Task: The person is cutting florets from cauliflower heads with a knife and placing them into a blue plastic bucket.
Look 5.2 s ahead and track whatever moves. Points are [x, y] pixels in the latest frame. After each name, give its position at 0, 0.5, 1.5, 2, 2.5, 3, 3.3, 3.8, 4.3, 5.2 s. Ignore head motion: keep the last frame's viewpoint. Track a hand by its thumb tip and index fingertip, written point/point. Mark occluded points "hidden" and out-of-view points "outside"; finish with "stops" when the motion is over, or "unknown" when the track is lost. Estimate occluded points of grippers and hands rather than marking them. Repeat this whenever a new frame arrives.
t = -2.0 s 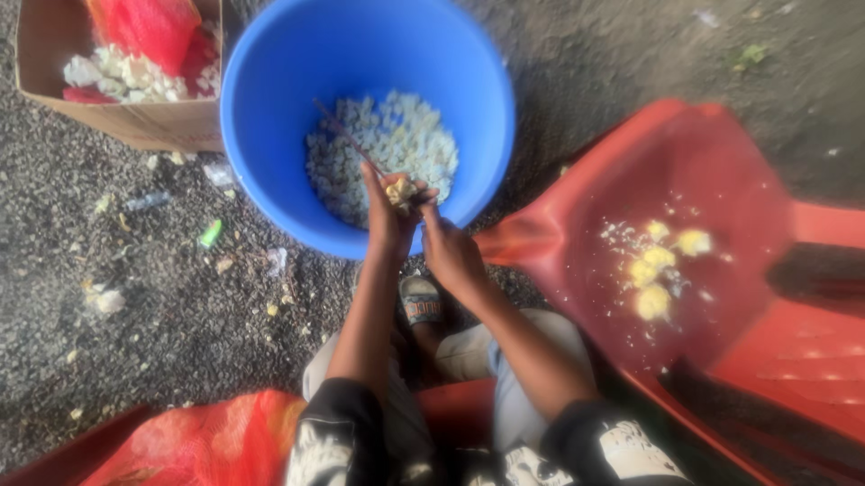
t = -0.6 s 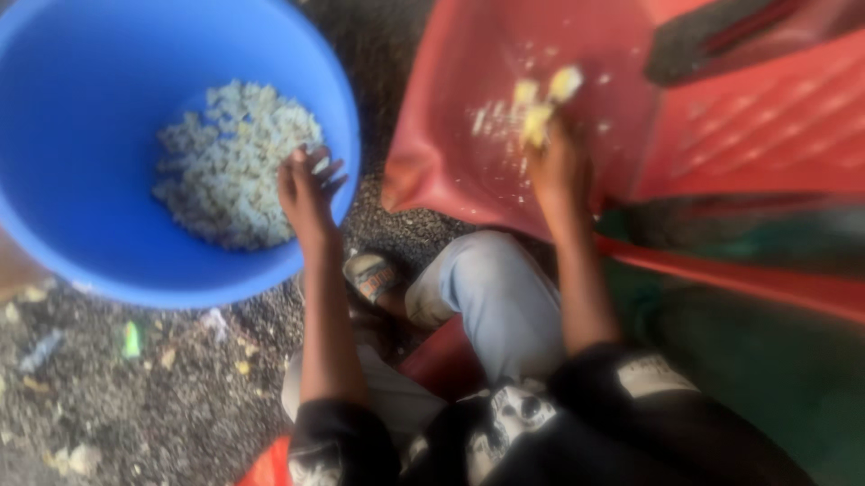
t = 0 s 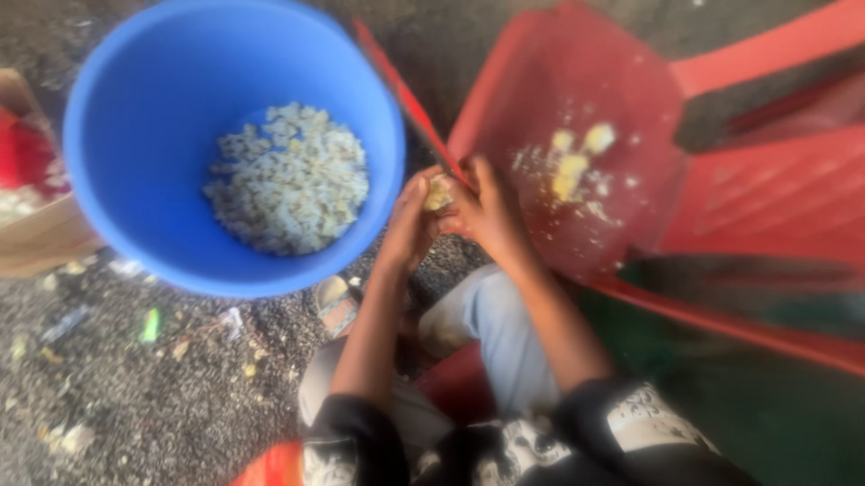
long knife with dark handle: [419, 119] [324, 151] [302, 173] outside [294, 180] [326, 212] [276, 201] [279, 209] [314, 153] [313, 157]
cauliflower floret: [437, 193] [353, 202] [335, 212] [323, 208] [310, 204] [309, 204] [307, 206] [305, 204] [333, 206] [323, 190]
left hand: [421, 182]/[449, 170] [339, 188]/[371, 185] [305, 198]/[341, 185] [305, 184]/[322, 166] [269, 194]/[319, 192] [292, 187]/[310, 192] [284, 190]/[310, 183] [276, 197]/[306, 183] [324, 188]/[336, 189] [326, 200]/[332, 181]
right hand: [446, 181]/[461, 174] [347, 223]/[374, 204] [362, 206]/[371, 241] outside [362, 227]/[358, 213] [354, 233]/[349, 219] [351, 232]/[348, 224] [354, 223]/[329, 188] [342, 210]/[348, 192] [363, 208]/[360, 175]

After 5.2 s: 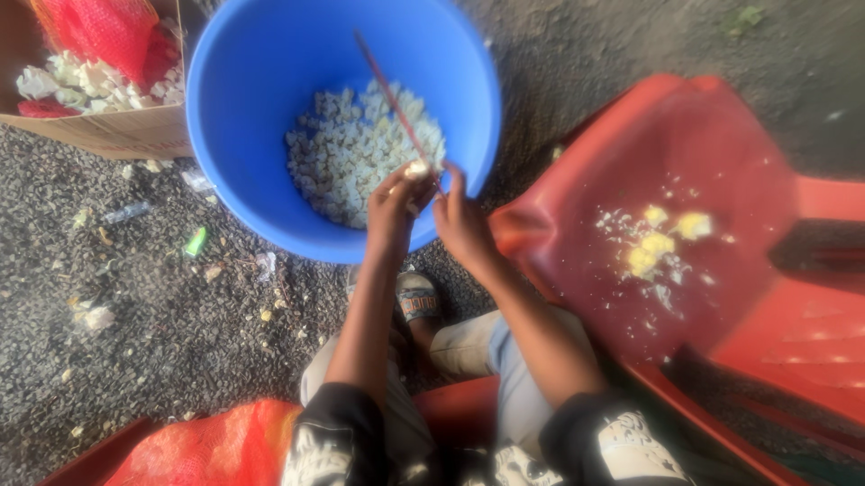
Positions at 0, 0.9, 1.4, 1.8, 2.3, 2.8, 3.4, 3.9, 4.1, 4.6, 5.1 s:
long knife with dark handle: [412, 135] [468, 147] [403, 146] [397, 147] [433, 140] [439, 136] [428, 150] [442, 138] [486, 80] [518, 94] [549, 107]
cauliflower floret: [418, 173] [436, 187] [404, 187] [419, 189] [419, 187] [425, 186] [415, 194] hidden hidden hidden hidden
cauliflower floret: [650, 252] [650, 252] [650, 252] [650, 252] [650, 252] [650, 252] [650, 252] [650, 252] [650, 252] [644, 222] [518, 162]
left hand: [413, 182]/[422, 165] [423, 187]/[442, 171] [374, 175]/[403, 167] [399, 176]/[428, 182] [391, 169]/[430, 173] [401, 175]/[428, 183] [391, 178]/[417, 188] [328, 173]/[371, 171] [432, 155]/[402, 151] [619, 206]/[614, 193] [490, 135]/[523, 161]
right hand: [441, 201]/[450, 168] [450, 184]/[447, 177] [429, 211]/[435, 177] [422, 207]/[438, 176] [432, 196]/[434, 175] [435, 195]/[437, 177] [422, 199]/[423, 179] [433, 190]/[459, 148] [489, 178]/[506, 130] [635, 213]/[664, 203] [535, 168]/[537, 163]

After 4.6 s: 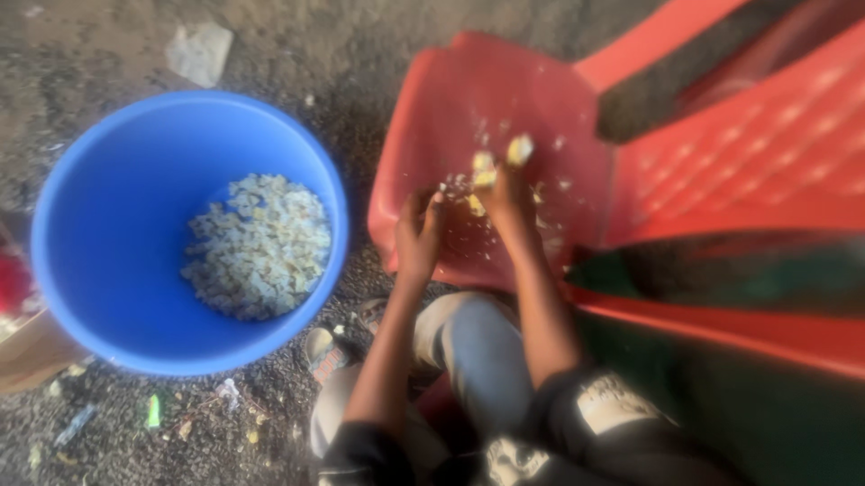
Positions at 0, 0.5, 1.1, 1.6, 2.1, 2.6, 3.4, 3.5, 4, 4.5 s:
long knife with dark handle: [276, 168] [309, 162] [213, 233] [223, 243] [223, 267] [201, 287] [307, 264] [293, 248] [231, 285] [266, 309]
cauliflower floret: [484, 189] [318, 218] [255, 282] [261, 284] [270, 293] [276, 285] [237, 297] [234, 298] [233, 298] [243, 296]
left hand: [437, 196]/[435, 185] [291, 206]/[334, 209] [236, 283]/[253, 260] [230, 282]/[262, 260] [229, 294]/[265, 277] [232, 292]/[263, 275] [212, 297]/[220, 281] [208, 297]/[225, 283] [187, 304]/[235, 280] [213, 287]/[250, 287]
right hand: [475, 185]/[495, 162] [333, 215]/[338, 207] [248, 312]/[267, 264] [253, 304]/[269, 260] [264, 306]/[281, 277] [266, 299]/[291, 323] [311, 292]/[314, 284] [310, 283]/[314, 279] [285, 310]/[285, 298] [302, 305]/[280, 294]

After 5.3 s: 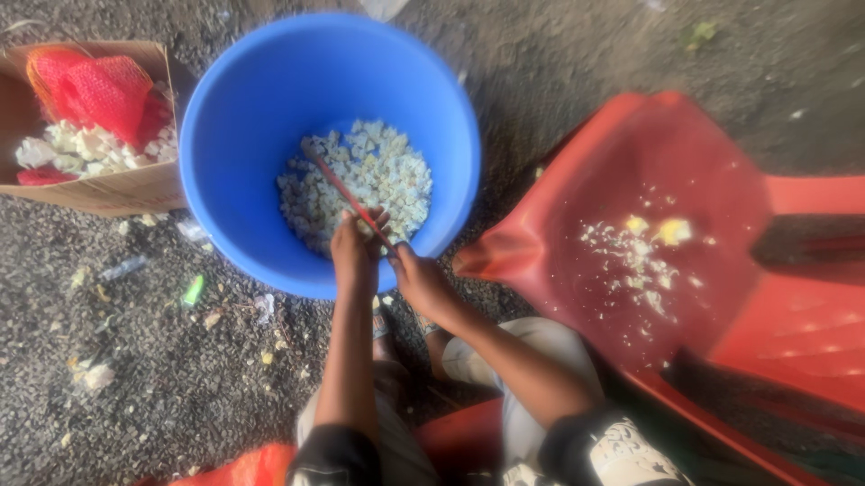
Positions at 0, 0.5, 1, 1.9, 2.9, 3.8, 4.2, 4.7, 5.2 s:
long knife with dark handle: [362, 216] [383, 244] [360, 235] hidden [436, 158] [399, 172] [401, 174] [133, 171] [410, 181]
cauliflower floret: [673, 231] [673, 231] [673, 231] [681, 241] [434, 216] [400, 206] [412, 211] [398, 204] [383, 197]
left hand: [340, 212]/[373, 211] [366, 209]/[377, 224] [339, 213]/[369, 218] [426, 203]/[434, 205] [423, 194]/[437, 192] [377, 192]/[407, 193] [388, 191]/[418, 204] [395, 195]/[404, 187] [355, 188]/[391, 185]
right hand: [390, 260]/[397, 259] [391, 268]/[390, 255] [403, 265]/[398, 236] [661, 232]/[702, 237] [450, 202]/[472, 181] [395, 214]/[413, 218] [414, 214]/[418, 220] [149, 155]/[195, 217] [429, 237]/[435, 233]

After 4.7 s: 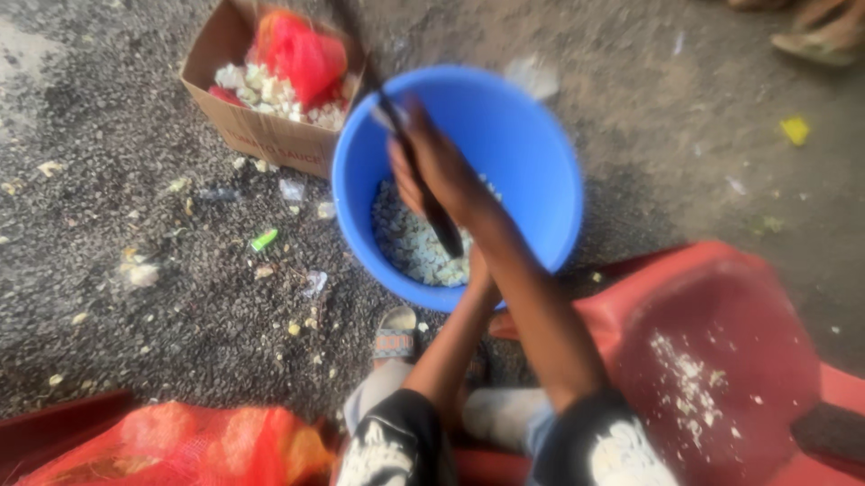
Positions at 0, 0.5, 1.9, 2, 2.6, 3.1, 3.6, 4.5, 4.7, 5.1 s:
long knife with dark handle: [389, 115] [520, 220] [467, 217] [459, 210] [445, 218] [459, 239] [536, 205] [625, 336] [647, 369] [647, 369]
cauliflower floret: [501, 234] [494, 222] [474, 237] [474, 236] [480, 237] [482, 232] hidden hidden hidden hidden
left hand: [501, 226]/[506, 223] [473, 206]/[500, 217] [458, 226]/[469, 219] [457, 220]/[466, 216] [464, 212]/[468, 218] [450, 215]/[464, 225] [466, 229]/[451, 222] outside outside outside
right hand: [411, 109]/[402, 168] [519, 272]/[524, 271] [484, 275]/[488, 269] [484, 277]/[489, 270] [489, 283]/[490, 273] [498, 271]/[501, 267] [545, 261]/[552, 253] [616, 382]/[623, 380] [481, 384]/[482, 379] outside

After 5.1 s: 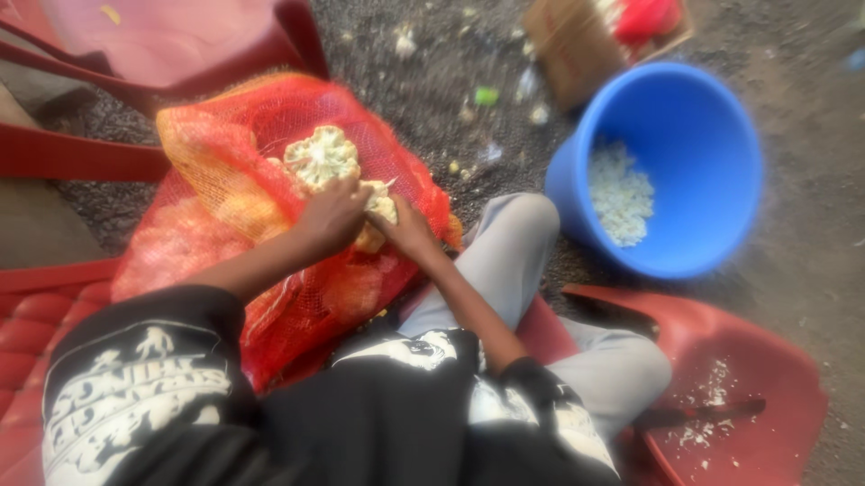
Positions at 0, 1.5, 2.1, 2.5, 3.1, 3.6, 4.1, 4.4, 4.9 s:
long knife with dark handle: [703, 412] [703, 412] [701, 395] [687, 471] [664, 422] outside [684, 430] outside [736, 463]
cauliflower head: [376, 209] [618, 308] outside [847, 418] outside outside outside outside outside
left hand: [362, 212]/[361, 198] [518, 286]/[541, 237] [776, 332]/[770, 335] [748, 359]/[739, 365] [756, 373]/[760, 362] [761, 369]/[760, 361] [764, 370]/[765, 356] [762, 370]/[763, 358] [780, 399]/[786, 368]
right hand: [374, 215]/[395, 191] [683, 380]/[716, 384] [678, 402]/[693, 410] [649, 448]/[667, 461] [632, 435]/[643, 448] [665, 475]/outside [648, 440]/[659, 450] [670, 460]/[684, 477] [690, 441]/[699, 449]

